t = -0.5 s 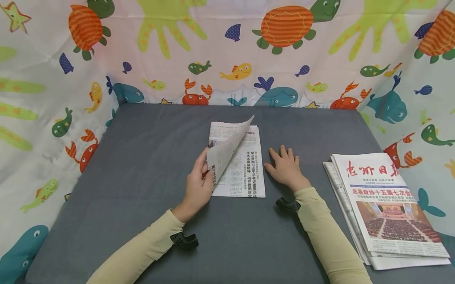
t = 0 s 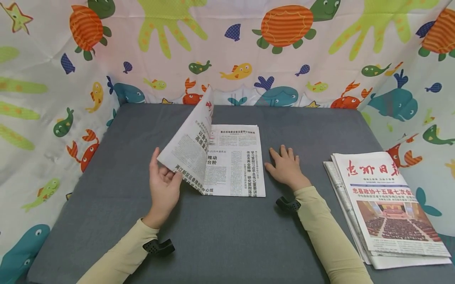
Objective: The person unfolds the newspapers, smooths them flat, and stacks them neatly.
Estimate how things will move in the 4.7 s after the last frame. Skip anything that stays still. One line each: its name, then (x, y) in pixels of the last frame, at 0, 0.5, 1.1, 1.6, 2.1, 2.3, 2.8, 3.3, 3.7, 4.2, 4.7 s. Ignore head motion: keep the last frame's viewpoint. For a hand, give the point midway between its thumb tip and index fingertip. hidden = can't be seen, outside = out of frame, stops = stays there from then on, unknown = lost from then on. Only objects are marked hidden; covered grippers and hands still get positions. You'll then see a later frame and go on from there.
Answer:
newspaper with colorful flower photo page: (217, 156) (205, 158) (206, 158) (206, 158) (206, 158) (206, 158) (206, 158) (206, 158) (206, 158) (208, 157) (220, 156)
left hand: (172, 160) (152, 172) (137, 169) (188, 146) (220, 167) unknown

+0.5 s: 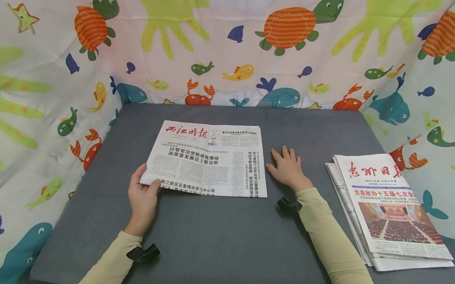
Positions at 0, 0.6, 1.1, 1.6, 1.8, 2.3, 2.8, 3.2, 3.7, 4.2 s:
newspaper with colorful flower photo page: (207, 159) (208, 158) (208, 158) (208, 158) (208, 158) (208, 158) (208, 158) (208, 158) (210, 157) (222, 156)
left hand: (155, 172) (140, 169) (190, 147) (222, 167) unknown
right hand: (272, 156) (271, 156) (268, 154) (243, 168) (241, 172) stops

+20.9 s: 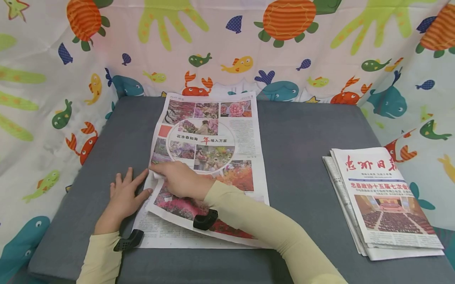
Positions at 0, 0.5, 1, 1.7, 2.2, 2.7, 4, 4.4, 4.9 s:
newspaper with colorful flower photo page: (208, 160) (211, 162) (225, 164) (242, 165) (224, 164) (212, 163) stops
left hand: (152, 180) (161, 181) (164, 183) (149, 185) (131, 181) (122, 176) (125, 172) (163, 148) (221, 149)
right hand: (161, 171) (186, 142) (265, 120) (363, 133) unknown

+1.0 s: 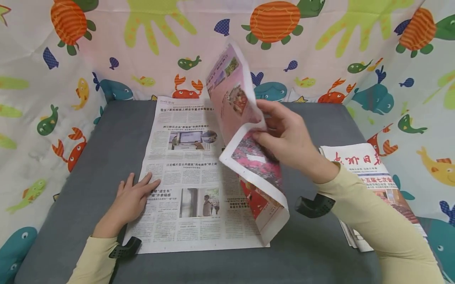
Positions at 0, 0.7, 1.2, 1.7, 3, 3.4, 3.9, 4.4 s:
newspaper with colorful flower photo page: (217, 164) (234, 165) (216, 166) (204, 165) stops
left hand: (156, 186) (140, 189) (121, 185) (112, 181) (115, 177) (154, 151) (213, 150) unknown
right hand: (253, 119) (347, 129) unknown

